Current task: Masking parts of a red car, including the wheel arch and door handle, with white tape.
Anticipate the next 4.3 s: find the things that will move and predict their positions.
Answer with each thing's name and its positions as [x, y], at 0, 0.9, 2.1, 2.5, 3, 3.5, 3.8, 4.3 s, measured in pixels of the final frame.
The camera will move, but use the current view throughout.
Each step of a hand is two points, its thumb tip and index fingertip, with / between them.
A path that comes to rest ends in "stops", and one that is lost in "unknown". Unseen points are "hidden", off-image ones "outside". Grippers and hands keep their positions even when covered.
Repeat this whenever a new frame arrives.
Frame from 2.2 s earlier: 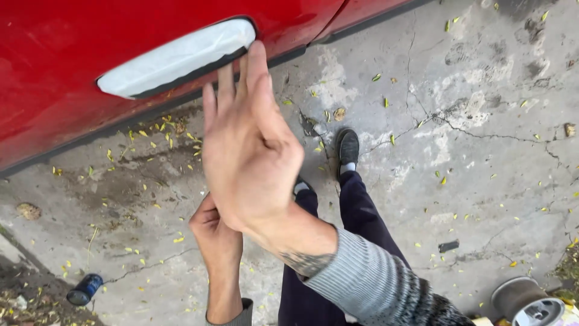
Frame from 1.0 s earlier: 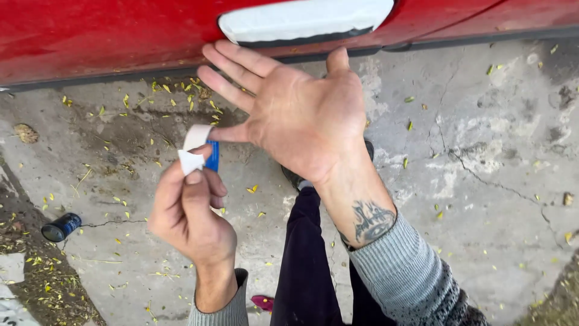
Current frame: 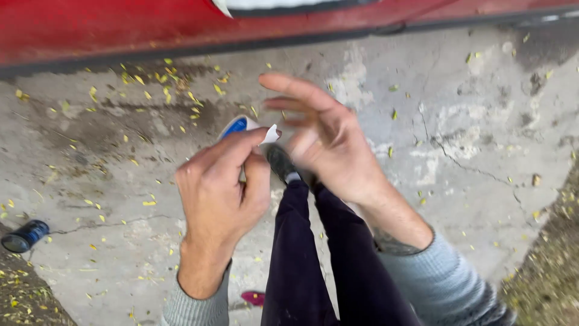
white masking tape roll with blue core: [239, 132] [297, 113] [155, 72] [147, 68] [151, 72] [155, 45] [153, 45] [155, 63]
left hand: [251, 147]/[259, 128] [317, 132]/[335, 107] [194, 54]/[187, 63] [183, 49]/[188, 56] [190, 50]/[197, 52] [200, 33]/[187, 53] [198, 33]/[198, 47] [196, 31]/[198, 48]
right hand: [356, 81]/[285, 65] [340, 113]/[346, 94] [375, 13]/[390, 39] [369, 12]/[382, 27] [373, 10]/[384, 24] [377, 11]/[394, 34] outside/[423, 42] [254, 112]/[227, 43]

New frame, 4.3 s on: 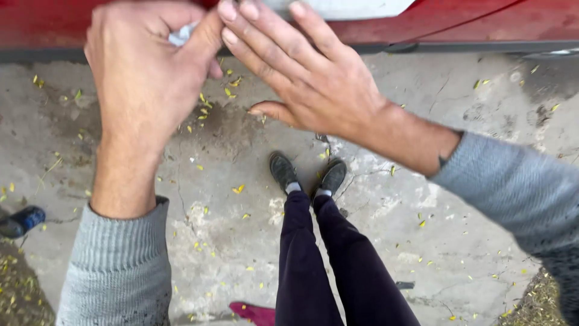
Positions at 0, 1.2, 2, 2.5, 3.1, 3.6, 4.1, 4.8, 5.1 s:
white masking tape roll with blue core: [181, 35] [336, 294] hidden hidden outside outside outside outside outside
left hand: [227, 5]/[225, 26] [324, 300]/[343, 306] outside outside outside outside outside outside outside
right hand: [271, 102]/[253, 28] [379, 280]/[364, 211] outside outside unknown

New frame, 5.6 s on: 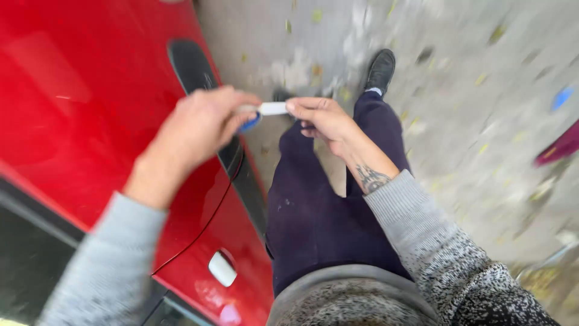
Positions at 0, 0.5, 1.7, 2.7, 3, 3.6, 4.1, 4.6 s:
white masking tape roll with blue core: [246, 120] [256, 99] [245, 103] [235, 78] [244, 83] [234, 82] stops
left hand: [253, 116]/[255, 104] [276, 108]/[270, 107] [251, 107]/[247, 99] [243, 100]/[240, 96] [254, 94]/[250, 93] [246, 96]/[242, 95] stops
right hand: [287, 110]/[284, 110] [286, 147]/[283, 147] [266, 143]/[274, 147] [268, 119]/[269, 112] [276, 128]/[273, 123] [272, 130]/[271, 129] [273, 131]/[272, 127] [270, 134]/[271, 136]

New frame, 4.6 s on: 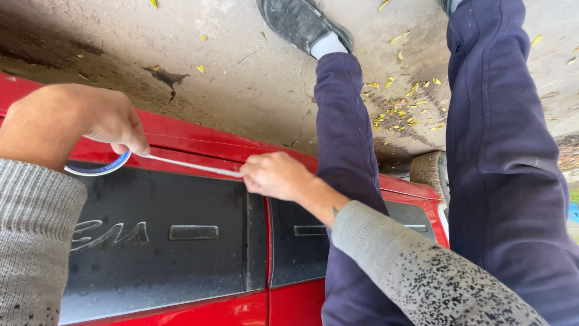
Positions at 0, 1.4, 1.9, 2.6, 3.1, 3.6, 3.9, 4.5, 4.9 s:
white masking tape roll with blue core: [96, 157] [158, 160] [124, 145] [152, 160] outside outside outside outside outside
left hand: [145, 156]/[140, 150] [174, 167]/[157, 150] [162, 142]/[161, 135] [145, 160]/[148, 149] outside outside outside outside outside
right hand: [246, 177]/[251, 178] [258, 209]/[250, 180] [226, 198]/[218, 171] [170, 209]/[162, 175] [159, 207]/[158, 172] [58, 192]/[65, 149] outside outside outside

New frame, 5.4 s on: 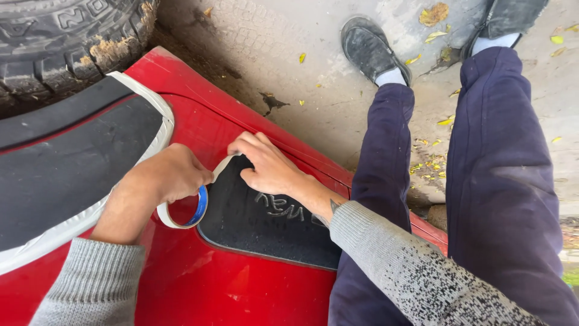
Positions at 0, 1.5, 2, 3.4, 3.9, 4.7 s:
white masking tape roll with blue core: [183, 205] [192, 317] hidden hidden [251, 323] hidden
left hand: [209, 180]/[204, 183] [187, 264]/[189, 266] [184, 293]/[187, 288] outside [239, 321]/[237, 314] [305, 318]/[304, 312]
right hand: [254, 173]/[234, 154] [238, 200]/[203, 192] [226, 254]/[183, 261] [203, 247]/[172, 262] [185, 222]/[181, 233] [224, 260]/[230, 267]

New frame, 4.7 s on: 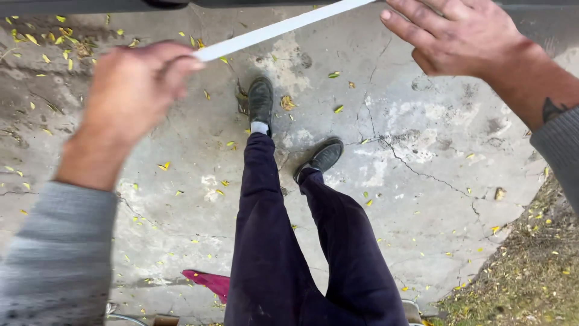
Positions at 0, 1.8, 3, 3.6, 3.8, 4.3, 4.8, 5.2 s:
white masking tape roll with blue core: hidden hidden [250, 75] [266, 137] [274, 131] [257, 134] [277, 97] [274, 39]
left hand: [193, 61]/[193, 57] outside/[180, 10] [227, 67]/[229, 60] [259, 142]/[261, 137] [268, 134]/[268, 128] [253, 139]/[252, 131] [287, 100]/[288, 90] [286, 43]/[288, 30]
right hand: [417, 33]/[386, 10] [239, 38]/[205, 4] [241, 41]/[196, 17] [402, 59]/[391, 2] [375, 77]/[350, 56] [389, 49]/[368, 44] outside outside

